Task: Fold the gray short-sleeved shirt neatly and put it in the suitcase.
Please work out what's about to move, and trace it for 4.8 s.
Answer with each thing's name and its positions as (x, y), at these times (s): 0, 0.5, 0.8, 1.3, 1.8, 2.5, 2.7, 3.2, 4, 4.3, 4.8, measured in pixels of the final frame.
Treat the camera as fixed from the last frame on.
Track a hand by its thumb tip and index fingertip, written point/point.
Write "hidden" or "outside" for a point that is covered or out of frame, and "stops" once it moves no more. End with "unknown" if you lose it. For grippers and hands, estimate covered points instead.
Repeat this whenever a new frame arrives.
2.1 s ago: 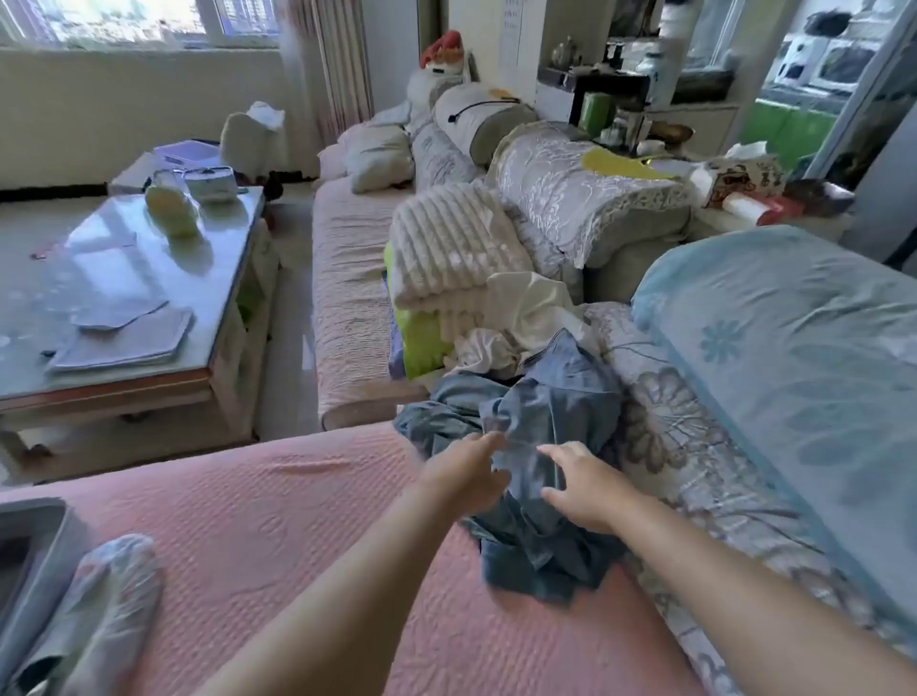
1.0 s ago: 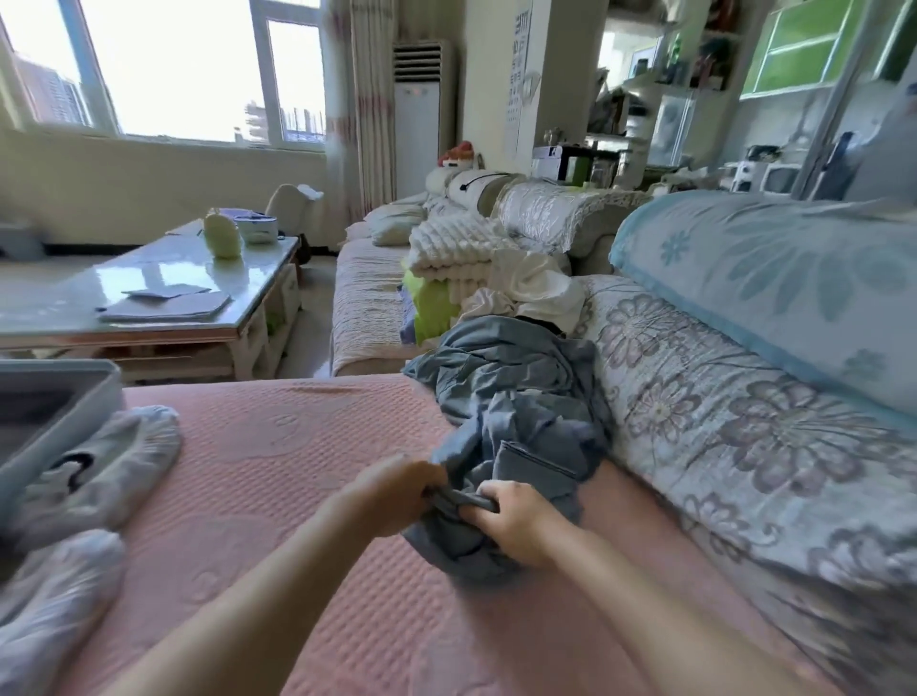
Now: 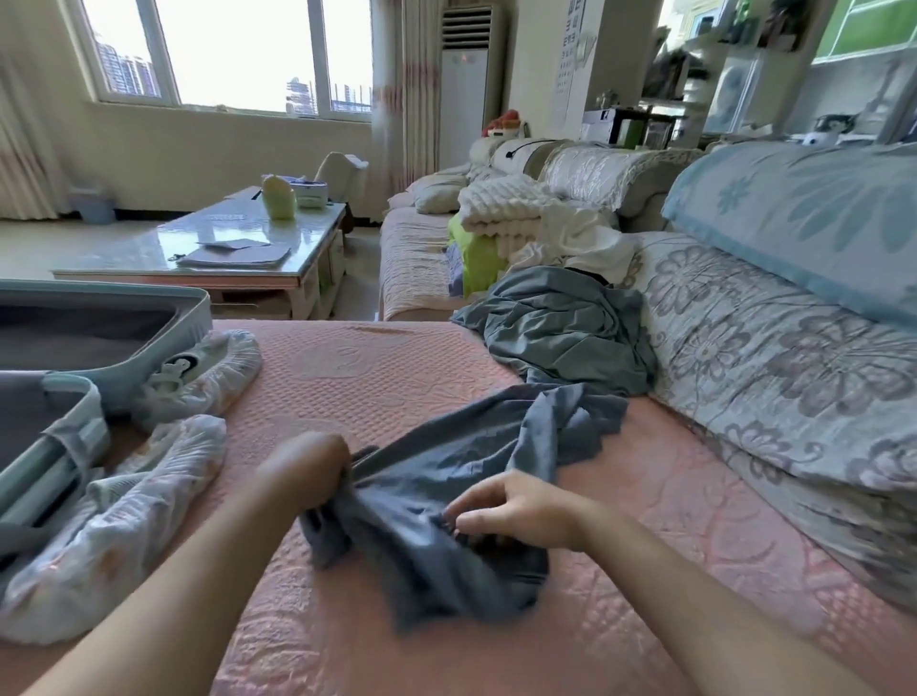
gray short-sleeved polo shirt: (458, 488) (452, 481) (440, 477) (436, 435) (418, 441) (385, 520) (383, 501) (415, 447) (393, 460) (389, 487) (375, 464)
left hand: (334, 479)/(346, 478) (420, 608)/(430, 578) (344, 447)/(357, 448) (365, 398)/(367, 354) (296, 454)/(303, 451) (261, 519)/(258, 500) (232, 459)/(232, 469) (336, 408)/(353, 369) (256, 405)/(285, 390) (294, 445)/(326, 438) (359, 483)/(381, 486)
right hand: (459, 524)/(452, 524) (529, 548)/(486, 538) (477, 434)/(497, 458) (422, 406)/(423, 360) (434, 466)/(425, 454) (371, 466)/(377, 461) (390, 424)/(387, 436) (391, 400)/(374, 368) (425, 433)/(409, 436) (440, 437)/(424, 429) (459, 480)/(434, 455)

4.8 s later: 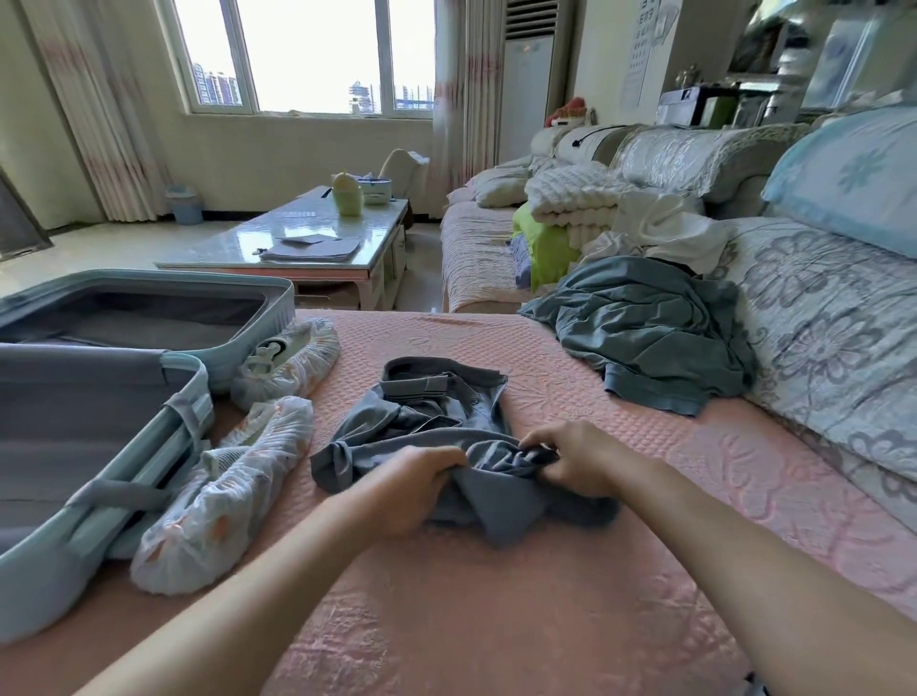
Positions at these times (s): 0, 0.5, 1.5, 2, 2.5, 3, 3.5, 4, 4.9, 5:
gray short-sleeved polo shirt: (458, 452) (440, 544) (449, 542) (415, 529) (423, 516) (426, 513) (469, 505) (476, 485) (514, 442) (512, 451)
left hand: (446, 470)/(467, 474) (413, 506)/(430, 493) (453, 457)/(449, 431) (319, 429)/(314, 416) (406, 412)/(415, 400) (437, 403)/(461, 377) (519, 465)/(519, 441) (470, 399)/(464, 389) (525, 334)/(516, 336) (535, 357)/(524, 336)
right hand: (544, 474)/(516, 447) (519, 491)/(512, 490) (514, 456)/(499, 450) (444, 423)/(441, 395) (468, 416)/(463, 410) (498, 398)/(495, 403) (627, 431)/(627, 409) (543, 408)/(548, 405) (577, 366)/(581, 363) (583, 373)/(581, 362)

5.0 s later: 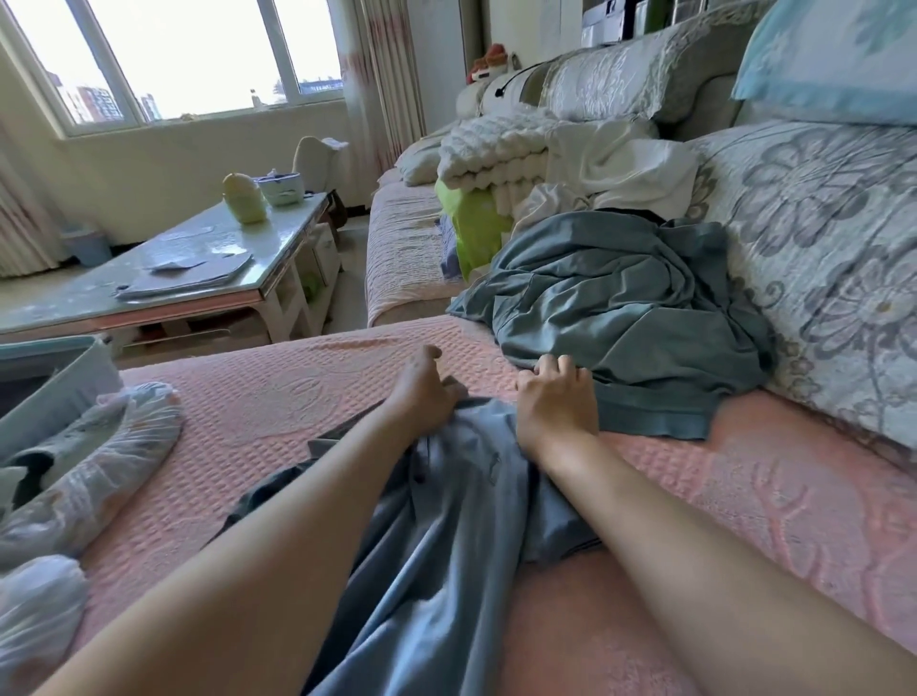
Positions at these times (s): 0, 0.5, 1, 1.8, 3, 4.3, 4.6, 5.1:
gray short-sleeved polo shirt: (444, 545) (376, 601) (342, 606) (297, 615) (385, 533) (410, 540) (412, 542) (398, 548)
left hand: (458, 388)/(440, 357) (284, 473)/(300, 465) (159, 475)/(197, 441) (3, 443)/(17, 405) (310, 391)/(282, 362) (499, 435)/(486, 389) (495, 437)/(472, 389) (464, 434)/(453, 383)
right hand: (530, 401)/(526, 382) (408, 413)/(404, 409) (349, 389)/(367, 383) (326, 454)/(326, 422) (447, 385)/(441, 383) (560, 407)/(582, 359) (503, 428)/(495, 382) (504, 432)/(517, 391)

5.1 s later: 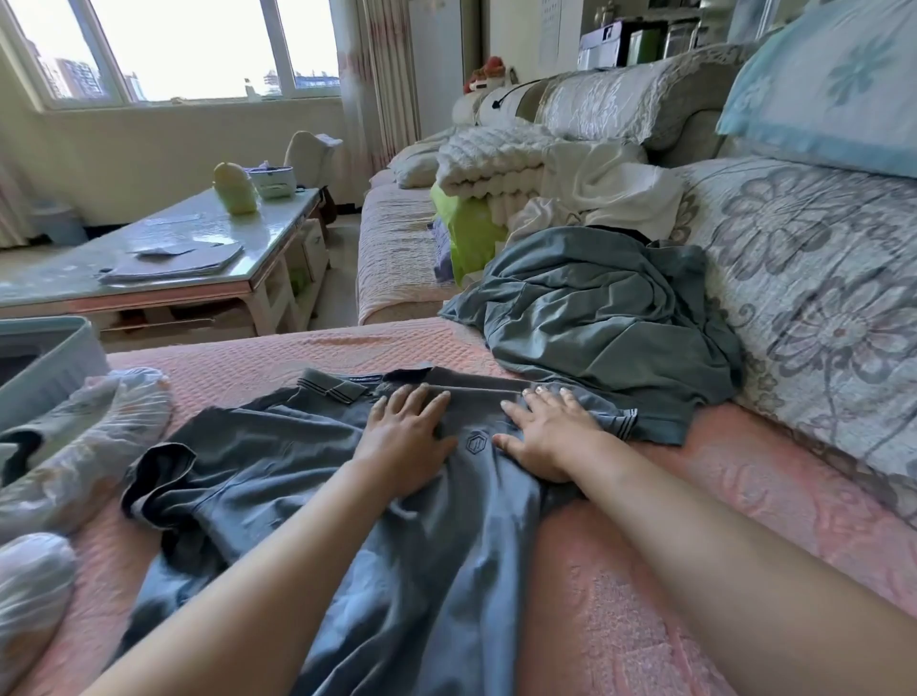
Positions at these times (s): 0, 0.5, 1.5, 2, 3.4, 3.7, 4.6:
gray short-sleeved polo shirt: (387, 538) (326, 689) (256, 687) (264, 666) outside outside (422, 611)
left hand: (455, 431)/(446, 382) (400, 681)/(383, 641) outside (178, 657)/(239, 638) outside outside (533, 490)/(537, 506)
right hand: (493, 431)/(506, 393) (494, 590)/(455, 553) outside/(421, 656) (484, 561)/(438, 558) outside (505, 646)/(474, 664) (607, 463)/(580, 475)

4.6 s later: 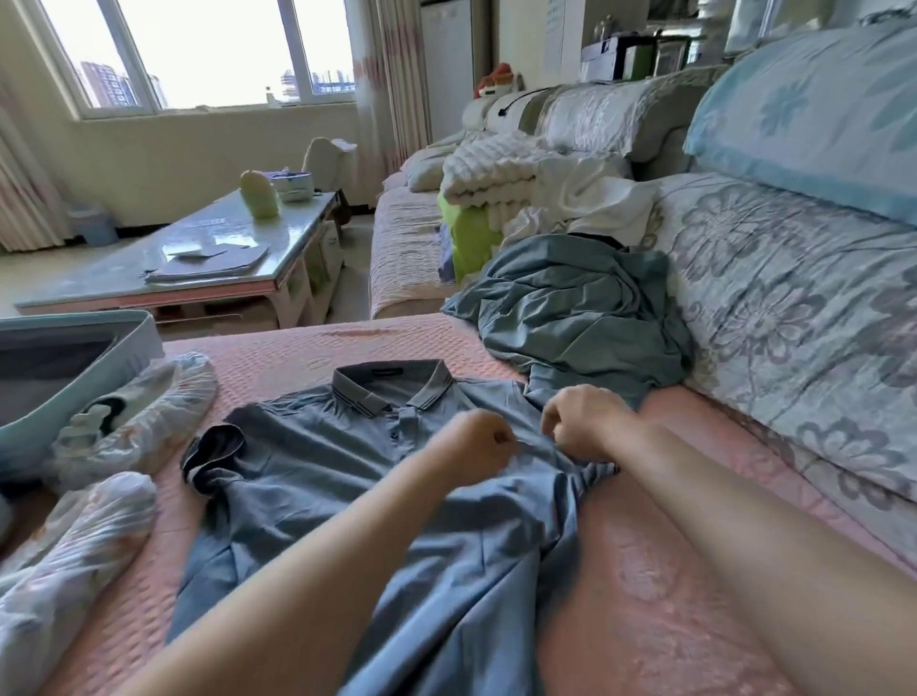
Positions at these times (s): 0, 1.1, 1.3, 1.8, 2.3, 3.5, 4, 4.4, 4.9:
gray short-sleeved polo shirt: (415, 531) (446, 480) (427, 480) (398, 479) (394, 463) (376, 504) (338, 595) (314, 639) (324, 657)
left hand: (502, 444)/(506, 457) (440, 379)/(462, 347) (370, 395)/(390, 386) (199, 441)/(204, 432) (232, 387)/(238, 393) (231, 498)/(237, 472) (191, 649)/(181, 645) outside/(62, 672) outside
right hand: (562, 425)/(542, 436) (517, 394)/(508, 383) (467, 385)/(455, 368) (345, 402)/(340, 393) (366, 351)/(349, 347) (274, 492)/(279, 449) (219, 612)/(237, 560) (255, 676)/(254, 591) outside

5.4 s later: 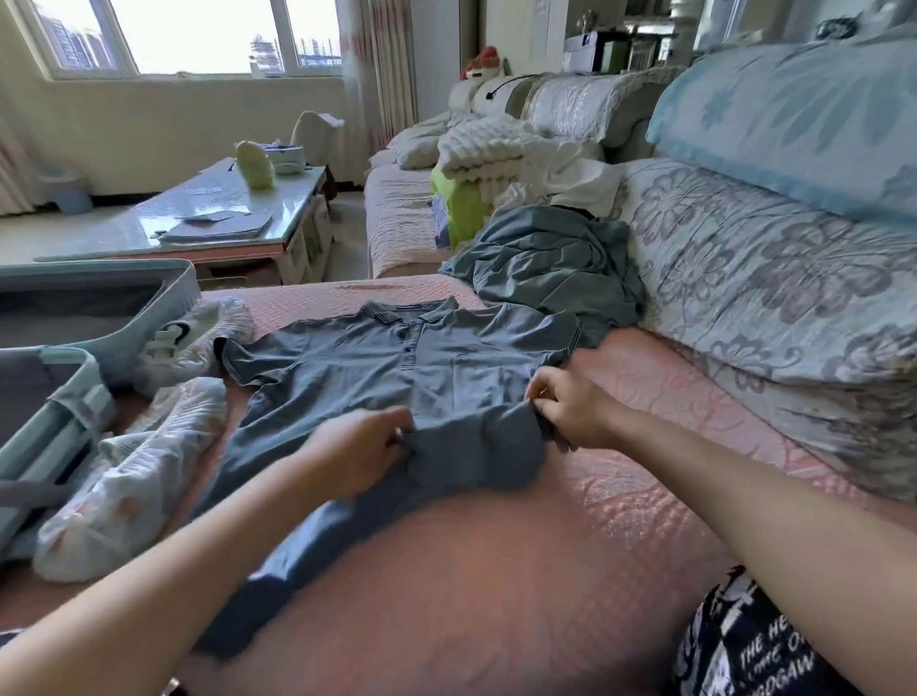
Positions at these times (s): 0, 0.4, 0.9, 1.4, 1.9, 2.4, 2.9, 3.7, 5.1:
gray short-sleeved polo shirt: (401, 423) (399, 389) (400, 389) (412, 367) (403, 363) (416, 403) (418, 419) (411, 428) (417, 415)
left hand: (406, 444)/(410, 432) (419, 459)/(423, 405) (352, 386)/(359, 390) (389, 339)/(393, 293) (367, 405)/(386, 397) (382, 462)/(406, 469) (390, 437)/(400, 383) (309, 387)/(341, 380) (323, 359)/(331, 353)
right hand: (541, 401)/(534, 403) (486, 393)/(467, 360) (490, 340)/(478, 341) (469, 345)/(473, 306) (498, 409)/(450, 369) (547, 416)/(517, 427) (448, 377)/(421, 367) (395, 353)/(391, 356) (414, 344)/(415, 347)

